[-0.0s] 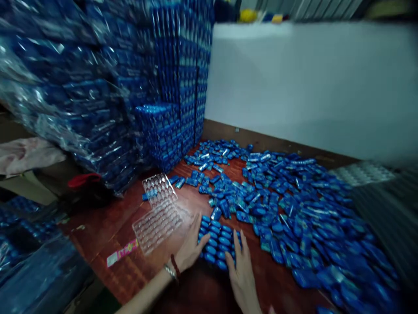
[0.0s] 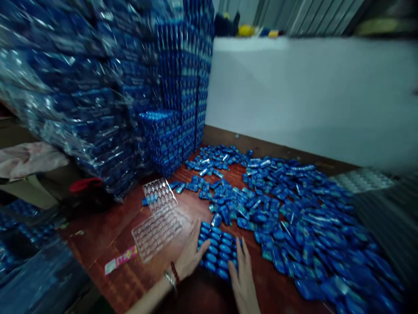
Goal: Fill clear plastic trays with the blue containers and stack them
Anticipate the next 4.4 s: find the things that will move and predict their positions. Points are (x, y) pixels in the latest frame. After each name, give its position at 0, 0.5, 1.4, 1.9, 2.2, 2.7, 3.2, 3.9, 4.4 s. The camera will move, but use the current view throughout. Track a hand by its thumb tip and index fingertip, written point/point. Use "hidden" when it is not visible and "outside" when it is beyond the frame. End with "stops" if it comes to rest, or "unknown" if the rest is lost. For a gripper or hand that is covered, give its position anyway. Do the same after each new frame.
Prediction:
clear tray filled with blue containers: (217, 250) (201, 229) (154, 103) (155, 101) (155, 101) (155, 101) (155, 101) (155, 101) hidden
empty clear plastic tray: (160, 195) (160, 195) (160, 195) (160, 195) (153, 186) (223, 261) (216, 291) (214, 294) (214, 294)
handful of blue containers: hidden hidden hidden hidden hidden hidden hidden (206, 219) (205, 236)
handful of blue containers: hidden hidden hidden hidden hidden hidden hidden (215, 231) (249, 276)
right hand: (233, 259)/(239, 238) (210, 219)/(209, 208) (213, 187)/(212, 183) (179, 237)/(177, 219) (174, 246)/(175, 226) (240, 191)/(241, 187) (239, 231)/(236, 218) (219, 231)/(212, 217) (255, 278)/(249, 263)

